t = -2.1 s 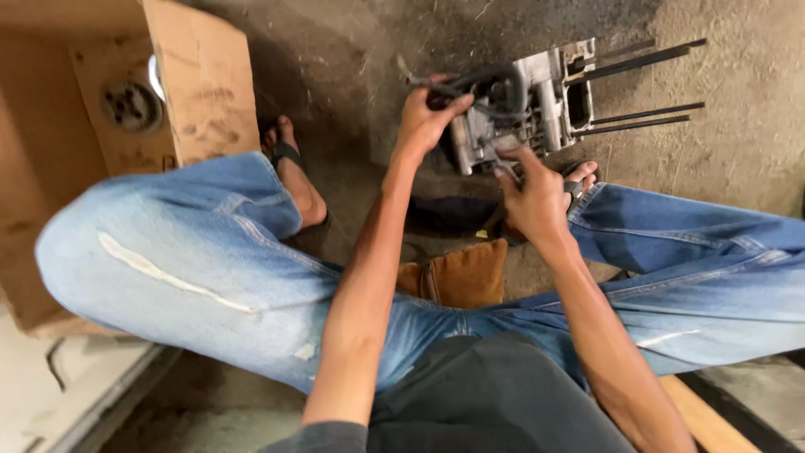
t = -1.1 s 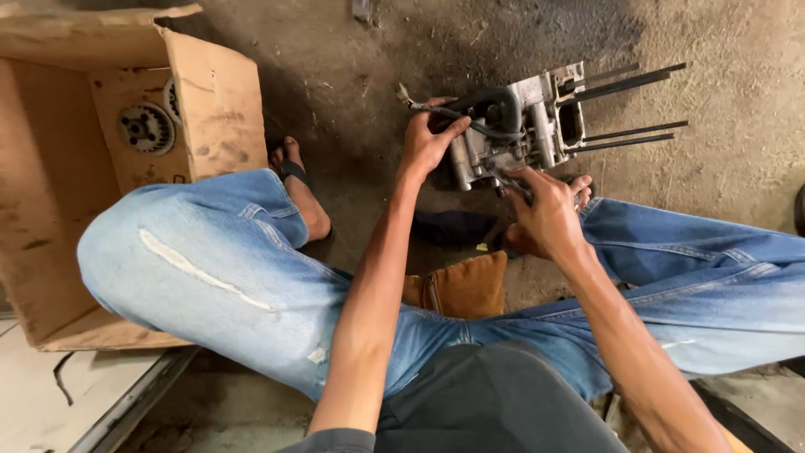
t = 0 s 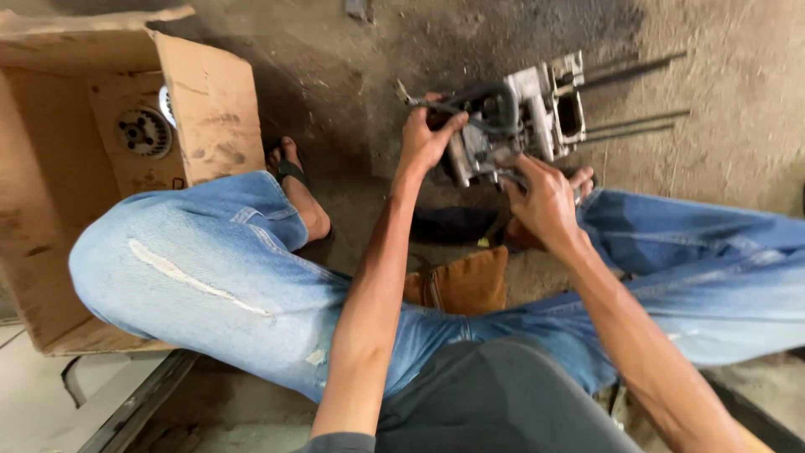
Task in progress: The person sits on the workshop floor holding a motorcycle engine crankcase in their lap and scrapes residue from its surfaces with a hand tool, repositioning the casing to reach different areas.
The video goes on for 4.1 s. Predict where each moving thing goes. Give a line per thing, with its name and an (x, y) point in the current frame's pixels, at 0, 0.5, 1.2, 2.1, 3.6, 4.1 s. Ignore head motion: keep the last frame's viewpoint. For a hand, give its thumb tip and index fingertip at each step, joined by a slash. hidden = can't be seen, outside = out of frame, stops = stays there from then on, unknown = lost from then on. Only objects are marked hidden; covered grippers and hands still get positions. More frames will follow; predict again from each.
metal scraper hand tool: (512, 177) (514, 182) (497, 183) (499, 183) (498, 177) (510, 205)
right hand: (504, 182)/(505, 162) (513, 190)/(512, 168) (492, 180)/(498, 168) (493, 180)/(502, 170) (494, 174)/(501, 167) (514, 218)/(523, 209)

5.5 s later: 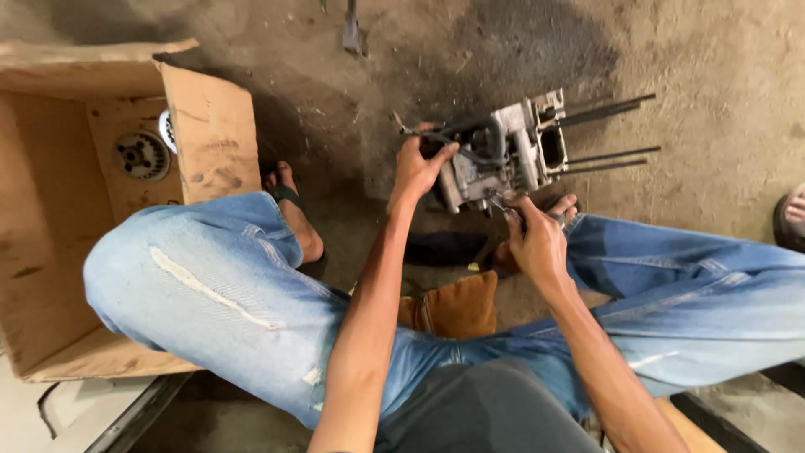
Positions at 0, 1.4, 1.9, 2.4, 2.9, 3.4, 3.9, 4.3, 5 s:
metal scraper hand tool: (511, 213) (510, 211) (493, 231) (493, 239) (502, 235) (510, 212) (504, 220) (518, 213) (550, 149)
left hand: (456, 147)/(437, 127) (459, 145)/(440, 131) (455, 142)/(441, 124) (449, 119)/(437, 100) (454, 132)/(438, 110) (461, 163)/(441, 138) (456, 167)/(438, 143) (456, 165)/(437, 140) (413, 181)/(402, 181)
right hand: (511, 216)/(511, 201) (502, 207)/(510, 194) (502, 230)/(506, 219) (498, 220)/(505, 202) (501, 250)/(510, 229) (511, 221)/(512, 199) (507, 220)/(507, 204) (522, 221)/(525, 206) (537, 160)/(554, 146)

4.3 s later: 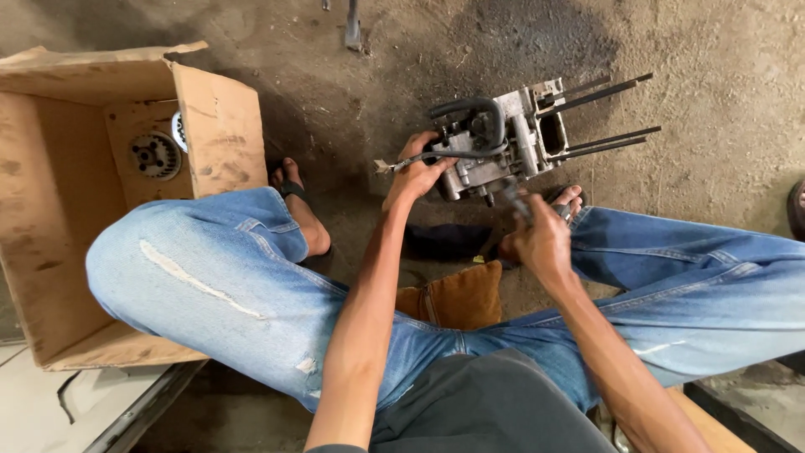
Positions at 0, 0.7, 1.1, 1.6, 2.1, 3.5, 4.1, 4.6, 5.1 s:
grey metal engine crankcase: (498, 141) (487, 151) (489, 149) (477, 153) (436, 164) (468, 185) (458, 176) (477, 172) (471, 171)
metal scraper hand tool: (517, 203) (548, 138) (536, 143) (528, 143) (500, 152) hidden hidden (563, 165) (557, 160)
left hand: (456, 157)/(437, 133) (416, 175)/(404, 175) (415, 171)/(424, 195) (409, 167)/(427, 173) (362, 177)/(363, 182) (442, 204)/(401, 186) (436, 193)/(403, 173) (456, 220)/(399, 167) (462, 213)/(418, 156)
right hand: (521, 211)/(524, 196) (535, 149)/(553, 135) (513, 156)/(544, 132) (501, 156)/(527, 145) (483, 163)/(490, 167) (539, 186)/(531, 178) (540, 178)/(526, 190) (539, 166)/(528, 178) (536, 159)/(525, 165)

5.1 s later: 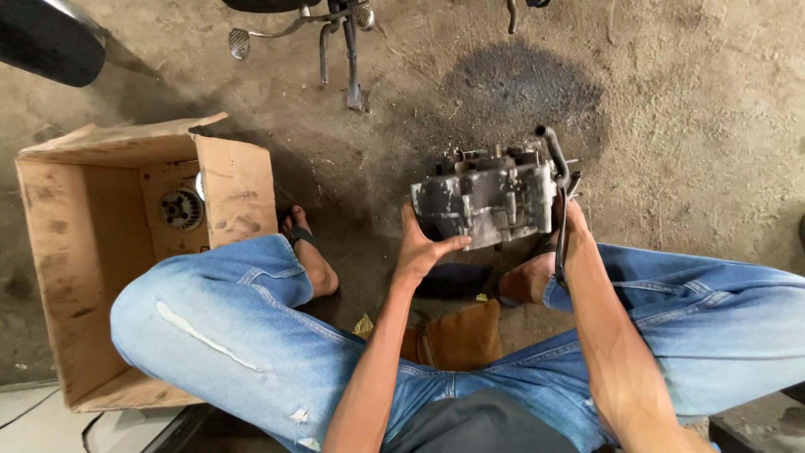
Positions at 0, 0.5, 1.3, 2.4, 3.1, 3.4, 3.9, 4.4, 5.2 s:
metal scraper hand tool: (572, 184) (572, 191) (520, 258) (519, 252) (519, 247) (522, 245) (515, 258) (515, 250) (510, 206)
left hand: (471, 247)/(429, 193) (438, 198)/(422, 178) (434, 182)/(423, 179) (433, 181)/(426, 172) (436, 176)/(438, 171) (433, 181)/(436, 177) (432, 177)/(434, 181) (430, 180)/(431, 184) (433, 181)/(433, 187)
right hand: (551, 184)/(540, 190) (564, 191)/(553, 202) (520, 262)/(527, 238) (519, 253)/(522, 238) (512, 250)/(516, 233) (509, 247)/(513, 228) (513, 245)/(514, 231) (506, 238)/(512, 221) (509, 218)/(513, 200)

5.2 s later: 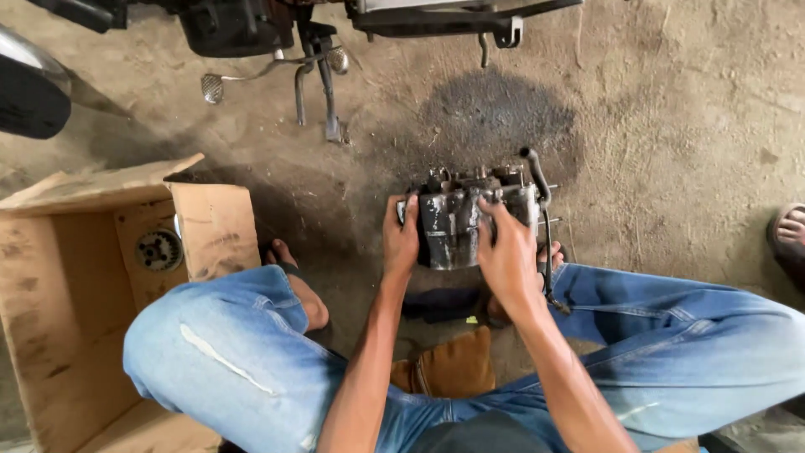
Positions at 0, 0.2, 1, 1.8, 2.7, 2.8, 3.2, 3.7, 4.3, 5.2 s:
metal scraper hand tool: (487, 223) (492, 243) (489, 231) (493, 226) (483, 230) (486, 263) (485, 240) (484, 260) (486, 252) (479, 251)
right hand: (487, 234)/(490, 216) (495, 231)/(498, 219) (487, 239)/(490, 216) (487, 233)/(487, 213) (479, 238)/(480, 217) (481, 253)/(483, 232) (480, 236)/(483, 215) (480, 248)/(483, 228) (483, 249)/(486, 230) (479, 241)/(479, 222)

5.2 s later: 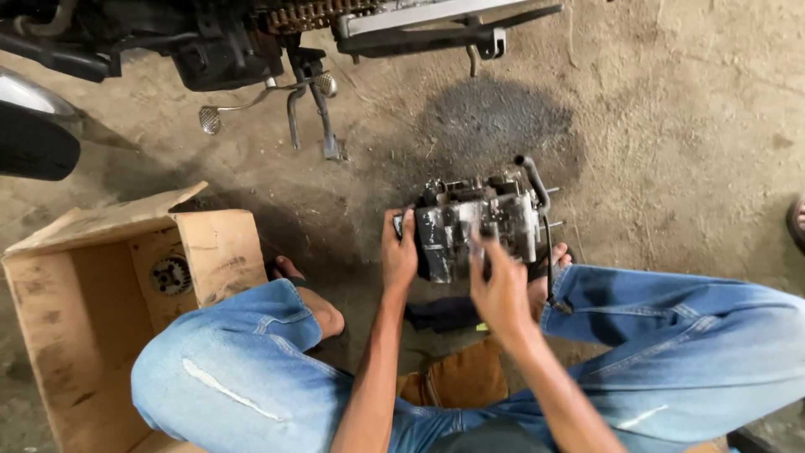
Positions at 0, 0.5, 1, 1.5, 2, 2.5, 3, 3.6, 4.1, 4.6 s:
metal scraper hand tool: (479, 254) (484, 260) (485, 255) (489, 258) (490, 275) (486, 279) (479, 275) (483, 289) (480, 258) (480, 256)
left hand: (408, 213)/(408, 215) (409, 208)/(407, 214) (407, 203)/(411, 206) (405, 205)/(407, 210) (401, 207)/(391, 203) (402, 205)/(404, 208) (399, 201)/(403, 199) (400, 205)/(405, 206) (401, 205)/(402, 210) (401, 206)/(402, 211)
right hand: (478, 244)/(476, 225) (481, 266)/(482, 240) (483, 269)/(484, 247) (484, 265)/(485, 246) (484, 269)/(487, 252) (485, 270)/(487, 257) (478, 284)/(481, 264) (480, 286)/(481, 270) (477, 269)/(475, 249) (477, 261)/(477, 236)

